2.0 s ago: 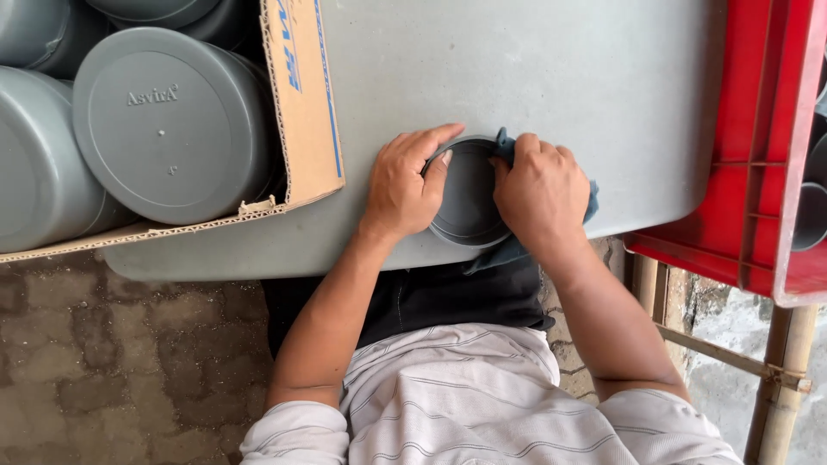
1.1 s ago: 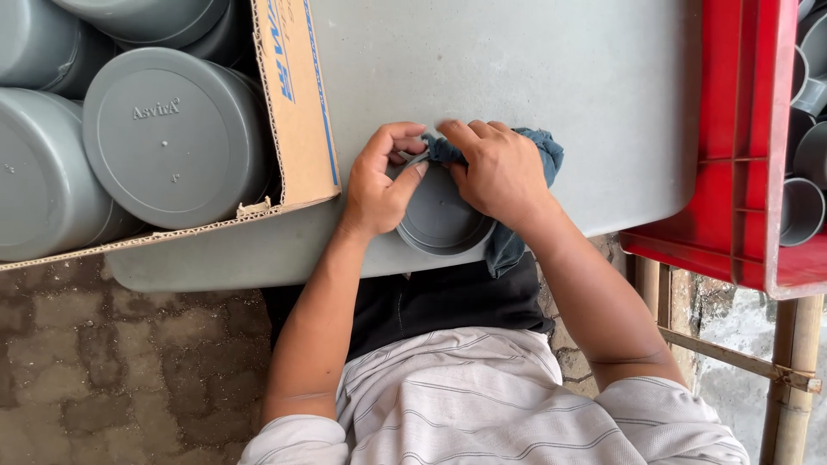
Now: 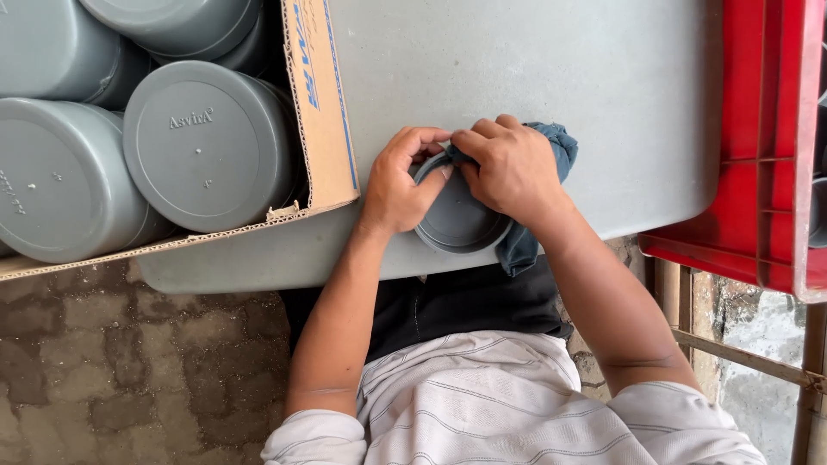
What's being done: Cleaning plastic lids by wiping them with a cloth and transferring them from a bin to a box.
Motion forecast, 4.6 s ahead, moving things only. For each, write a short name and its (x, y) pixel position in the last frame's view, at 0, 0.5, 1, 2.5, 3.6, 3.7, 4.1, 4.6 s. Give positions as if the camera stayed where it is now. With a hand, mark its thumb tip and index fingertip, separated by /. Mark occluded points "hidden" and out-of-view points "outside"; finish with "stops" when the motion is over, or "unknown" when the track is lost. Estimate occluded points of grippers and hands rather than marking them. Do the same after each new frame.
round gray plastic lid: (461, 203) (468, 192) (469, 185) (458, 192) (459, 203) (456, 201) (465, 181) (461, 187)
dark blue cloth: (538, 174) (545, 188) (539, 210) (537, 167) (537, 176) (537, 175) (546, 182) (539, 206)
left hand: (450, 167)/(449, 139) (449, 151)/(449, 133) (450, 135)/(451, 130) (440, 149)/(446, 122) (443, 156)/(450, 128) (440, 154)/(437, 124) (454, 156)/(449, 122) (444, 153)/(440, 135)
right hand: (467, 164)/(467, 152) (486, 157)/(494, 150) (494, 159)/(508, 156) (466, 152)/(464, 136) (463, 163)/(459, 151) (464, 163)/(463, 148) (481, 145)/(491, 137) (488, 161)/(504, 158)

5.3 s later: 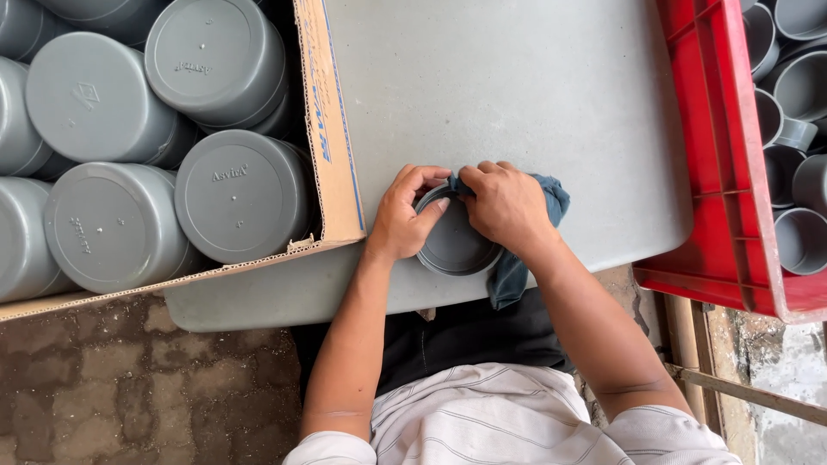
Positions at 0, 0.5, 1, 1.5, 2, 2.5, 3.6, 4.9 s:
round gray plastic lid: (457, 230) (459, 241) (456, 234) (449, 216) (445, 235) (452, 217) (456, 229) (459, 221)
dark blue cloth: (532, 221) (530, 236) (525, 250) (522, 236) (520, 217) (525, 215) (527, 208) (537, 205)
left hand: (447, 201)/(450, 174) (448, 206)/(452, 179) (439, 197)/(439, 177) (421, 188)/(422, 166) (429, 199)/(423, 163) (430, 189)/(427, 158) (433, 198)/(438, 167) (435, 190)/(436, 172)
right hand: (470, 199)/(469, 186) (478, 209)/(484, 203) (490, 219)/(499, 210) (480, 200)/(491, 194) (458, 203)/(458, 190) (466, 186)/(467, 176) (463, 199)/(457, 185) (471, 192)/(467, 174)

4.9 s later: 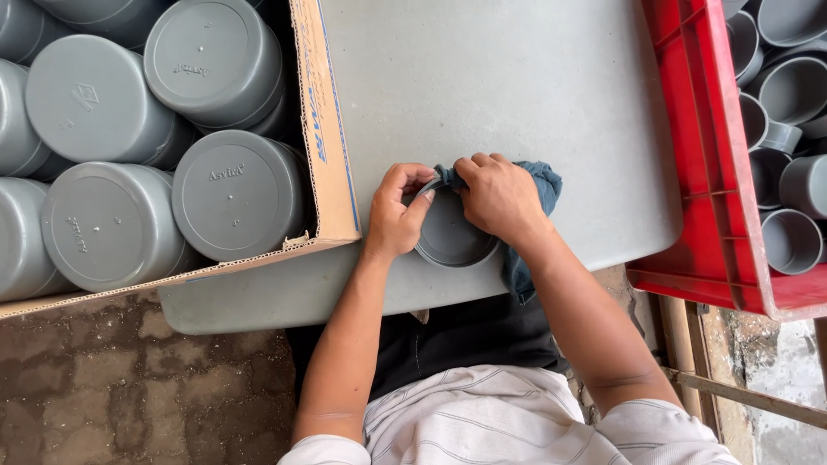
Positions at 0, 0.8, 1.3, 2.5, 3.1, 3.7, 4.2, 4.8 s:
dark blue cloth: (531, 205) (512, 241) (515, 234) (471, 217) (486, 216) (489, 220) stops
left hand: (430, 190)/(432, 173) (416, 183)/(424, 172) (420, 185)/(417, 173) (421, 186)/(427, 169) (415, 184)/(428, 155) (430, 192)/(425, 171) (421, 188)/(433, 175) (428, 193)/(443, 170)
right hand: (467, 193)/(463, 176) (477, 193)/(483, 183) (477, 196)/(481, 180) (427, 269)/(450, 213) (401, 272)/(430, 208) (398, 265)/(452, 200) (405, 269)/(470, 217) (415, 304)/(433, 226)

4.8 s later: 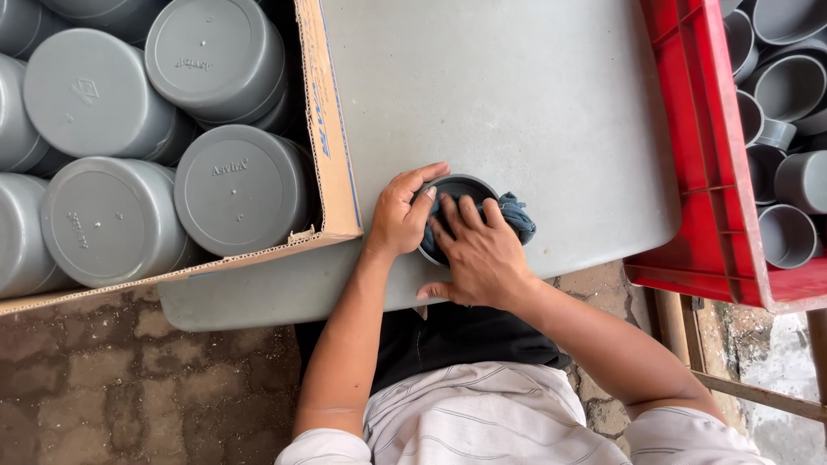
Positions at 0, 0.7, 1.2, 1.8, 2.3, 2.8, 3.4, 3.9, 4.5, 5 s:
dark blue cloth: (495, 220) (498, 222) (499, 219) (498, 220) (498, 223) (502, 211) (509, 217) (514, 224) (506, 215) (513, 211)
left hand: (431, 189)/(446, 166) (435, 190)/(439, 160) (433, 183)/(447, 169) (432, 190)/(437, 159) (418, 185)/(433, 179) (436, 189)/(439, 156) (434, 192)/(433, 174) (434, 185)/(444, 183) (431, 192)/(443, 159) (430, 190)/(430, 155)
right hand: (418, 300)/(434, 222) (420, 303)/(433, 234) (416, 283)/(437, 214) (420, 307)/(436, 234) (409, 273)/(471, 240) (420, 306)/(438, 226) (410, 282)/(448, 209) (416, 274)/(477, 225) (416, 287)/(445, 214) (418, 291)/(436, 222)

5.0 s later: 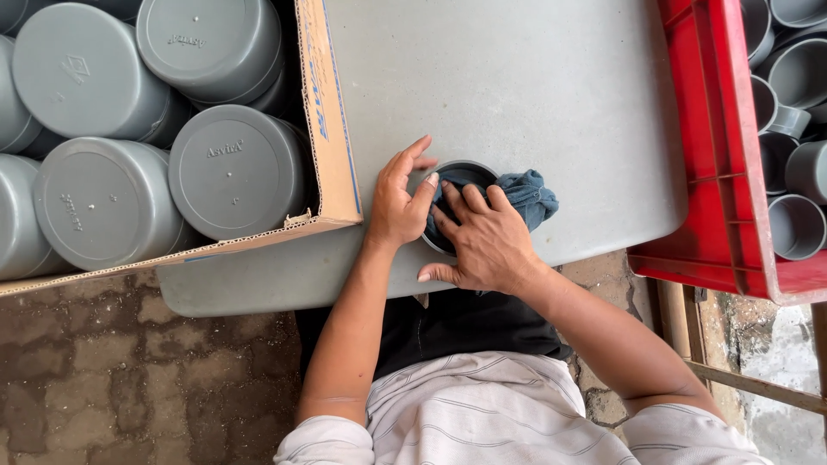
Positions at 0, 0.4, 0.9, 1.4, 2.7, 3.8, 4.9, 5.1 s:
dark blue cloth: (516, 199) (511, 206) (510, 200) (501, 218) (506, 199) (513, 186) stops
left hand: (431, 176)/(432, 140) (418, 169)/(425, 154) (424, 172)/(439, 150) (425, 171)/(433, 155) (423, 171)/(439, 155) (433, 174)/(437, 155) (426, 174)/(436, 159) (441, 179)/(437, 170)
right hand: (417, 279)/(436, 209) (410, 252)/(474, 208) (417, 281)/(431, 222) (407, 247)/(475, 215) (413, 262)/(454, 190) (439, 216)/(449, 202) (409, 261)/(443, 189) (408, 276)/(438, 199)

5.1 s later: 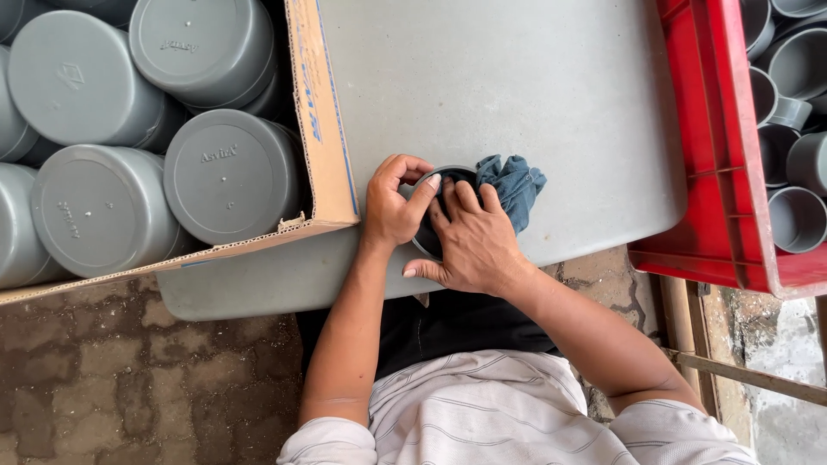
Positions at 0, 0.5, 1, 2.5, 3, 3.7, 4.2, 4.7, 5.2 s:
round gray plastic lid: (451, 214) (452, 209) (454, 204) (451, 207) (453, 213) (447, 201) (451, 197) (450, 203) (448, 203)
left hand: (436, 178)/(432, 169) (433, 177)/(436, 159) (422, 170)/(433, 158) (422, 170)/(431, 160) (429, 174)/(438, 151) (436, 179)/(429, 155) (417, 166)/(430, 148) (418, 164)/(433, 148) (418, 166)/(428, 153)
right hand: (405, 276)/(434, 198) (400, 264)/(445, 197) (405, 257)/(468, 210) (406, 264)/(462, 204) (412, 296)/(427, 220) (412, 277)/(427, 203) (405, 252)/(469, 208) (416, 258)/(435, 191) (419, 254)/(454, 187)

